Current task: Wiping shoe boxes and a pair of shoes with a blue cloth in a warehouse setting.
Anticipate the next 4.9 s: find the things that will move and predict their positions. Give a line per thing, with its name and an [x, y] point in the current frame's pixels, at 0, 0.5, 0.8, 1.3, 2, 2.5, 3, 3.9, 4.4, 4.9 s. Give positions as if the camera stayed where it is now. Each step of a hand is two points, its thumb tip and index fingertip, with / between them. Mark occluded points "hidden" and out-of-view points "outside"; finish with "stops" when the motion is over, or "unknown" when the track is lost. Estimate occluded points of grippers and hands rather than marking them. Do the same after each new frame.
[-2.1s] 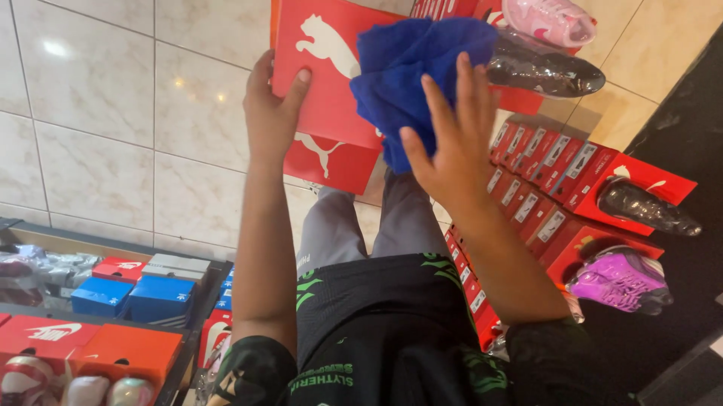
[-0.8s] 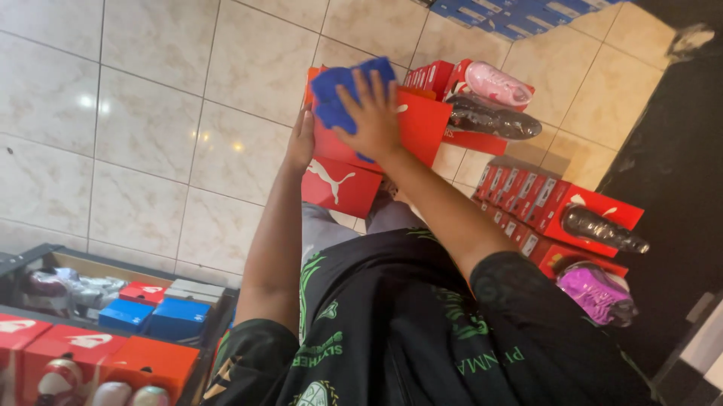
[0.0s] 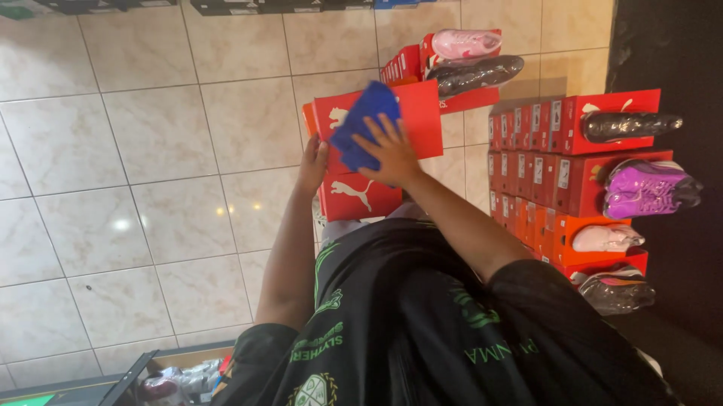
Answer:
blue cloth: [365, 124] [378, 123] [401, 95] [386, 89] [372, 96] [386, 85] [320, 100] [344, 95] [332, 105] [408, 102]
red Puma shoe box: [377, 126] [382, 122] [376, 119] [386, 109] [365, 119] [364, 119] [367, 125] [369, 119] [384, 113] [377, 124]
left hand: [327, 143]/[323, 130] [335, 130]/[328, 120] [331, 130]/[324, 121] [308, 141]/[309, 135] [330, 125]/[305, 109] [325, 126]/[310, 107] [326, 130]/[311, 112] [323, 128]/[311, 113] [295, 128]/[284, 119] [334, 119]/[309, 105]
right hand: [359, 168]/[353, 133] [372, 166]/[366, 131] [384, 130]/[383, 93] [381, 133]/[367, 100] [356, 97]/[362, 79] [369, 90]/[368, 82] [307, 105]/[303, 94] [349, 138]/[332, 106] [337, 144]/[323, 109] [393, 138]/[395, 100]

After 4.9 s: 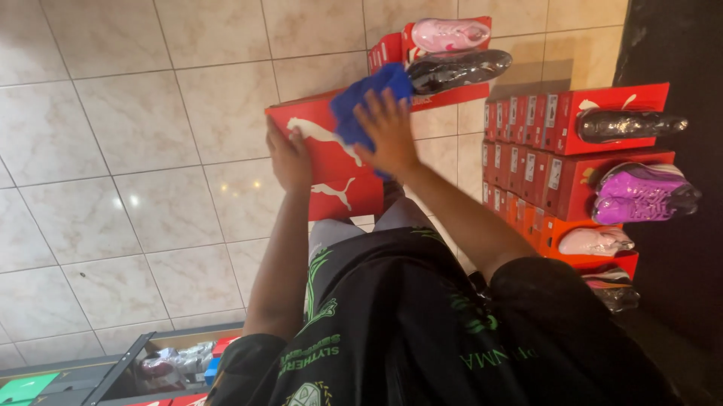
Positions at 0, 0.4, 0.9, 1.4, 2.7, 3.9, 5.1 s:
blue cloth: [371, 111] [393, 115] [405, 118] [419, 180] [441, 157] [353, 179] [316, 181]
red Puma shoe box: [337, 138] [337, 136] [341, 133] [351, 138] [385, 124] [368, 128] [374, 131]
left hand: [294, 130]/[266, 116] [288, 131]/[261, 117] [291, 129]/[262, 117] [300, 130]/[271, 119] [341, 120]/[310, 103] [361, 207]/[340, 174] [316, 189]/[315, 178]
right hand: [357, 148]/[355, 110] [382, 121]/[408, 84] [401, 111]/[404, 105] [436, 161]/[416, 164] [462, 159]/[436, 136] [355, 171]/[340, 174] [366, 165]/[385, 121]

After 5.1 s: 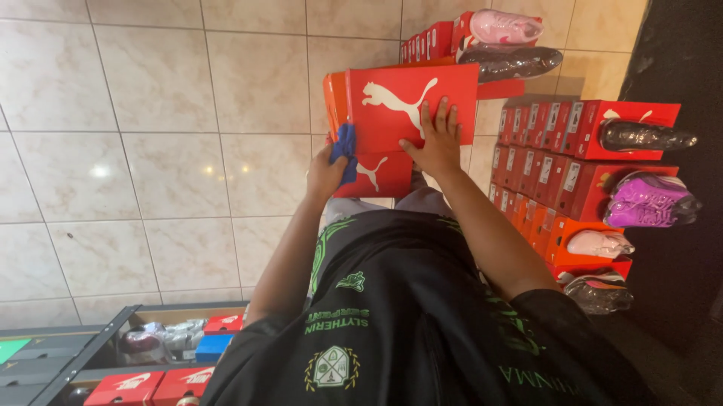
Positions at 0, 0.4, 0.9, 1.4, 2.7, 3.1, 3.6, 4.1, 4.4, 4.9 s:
blue cloth: [343, 152] [344, 191] [378, 203] [423, 80] [365, 49] [376, 57] [405, 48] [432, 52] [371, 57] [346, 57]
red Puma shoe box: [411, 108] [401, 117] [395, 132] [416, 106] [393, 93] [396, 92] [393, 96] [392, 100] [391, 109] [387, 108]
left hand: [343, 160]/[342, 150] [340, 190]/[341, 178] [352, 193]/[385, 177] [443, 115]/[396, 64] [417, 64]/[403, 45] [418, 73]/[410, 54] [436, 78]/[429, 57] [454, 86]/[452, 67] [416, 78]/[404, 53] [390, 71]/[374, 48]
right hand: [397, 142]/[423, 101] [461, 86]/[468, 56] [461, 94]/[446, 81] [484, 119]/[464, 90] [472, 92]/[462, 63] [480, 92]/[463, 61] [481, 93]/[464, 64] [484, 94]/[465, 67] [479, 94]/[458, 74] [477, 86]/[452, 66]

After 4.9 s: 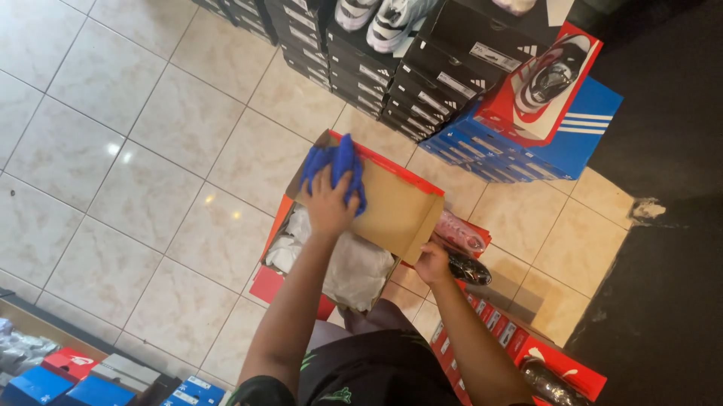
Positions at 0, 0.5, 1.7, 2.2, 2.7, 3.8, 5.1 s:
blue cloth: [332, 173] [330, 179] [370, 195] [353, 185] [345, 175] [320, 296] [579, 346]
red Puma shoe box: [350, 223] [347, 225] [341, 227] [345, 219] [370, 211] [386, 267] [640, 339]
left hand: [359, 199]/[356, 178] [355, 206]/[353, 185] [391, 224]/[389, 202] [379, 217]/[376, 197] [348, 209]/[356, 190] [336, 268]/[329, 254] [588, 329]/[578, 317]
right hand: [424, 246]/[414, 221] [422, 242]/[410, 220] [412, 237]/[407, 211] [411, 233]/[409, 205] [430, 230]/[435, 202] [413, 283]/[431, 272] [668, 361]/[672, 352]

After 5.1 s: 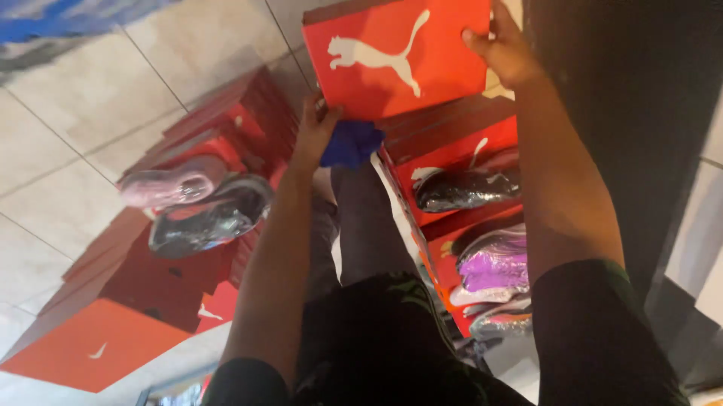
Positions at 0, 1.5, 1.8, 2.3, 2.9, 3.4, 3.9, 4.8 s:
blue cloth: [350, 143] [337, 113] [337, 115] [338, 86] [363, 204] [284, 308] [232, 323] [206, 342]
red Puma shoe box: [401, 54] [356, 74] [353, 79] [360, 74] stops
red Puma shoe box: [215, 307] [215, 307] [215, 307] [215, 307] [215, 307] [215, 307] [197, 282] [191, 306]
left hand: [339, 112]/[328, 99] [329, 94]/[328, 101] [327, 97]/[328, 104] [317, 75]/[325, 80] [332, 217]/[347, 192] [267, 338]/[263, 319] [179, 332]/[155, 340] [132, 403]/[114, 385]
right hand: [463, 38]/[469, 7] [383, 50]/[379, 39] [383, 57]/[378, 46] [377, 51]/[372, 51] [362, 239]/[381, 188] [293, 306]/[296, 276] [231, 328]/[225, 300] [199, 350]/[200, 317]

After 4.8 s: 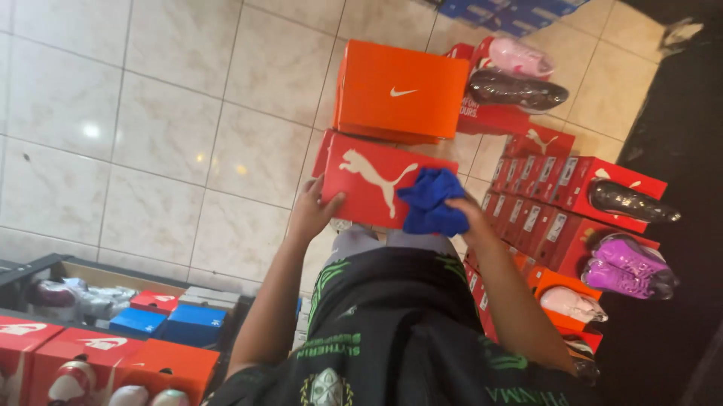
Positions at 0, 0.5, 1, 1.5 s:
blue cloth: [433, 202] [432, 93] [434, 74] [402, 83]
red Puma shoe box: [387, 184] [380, 81] [384, 103] [379, 103]
left hand: [347, 195]/[327, 174] [355, 82]/[334, 74] [341, 83]/[334, 71] [326, 76]/[323, 73]
right hand: [442, 197]/[444, 180] [439, 83]/[441, 79] [421, 98]/[440, 61] [375, 98]/[384, 65]

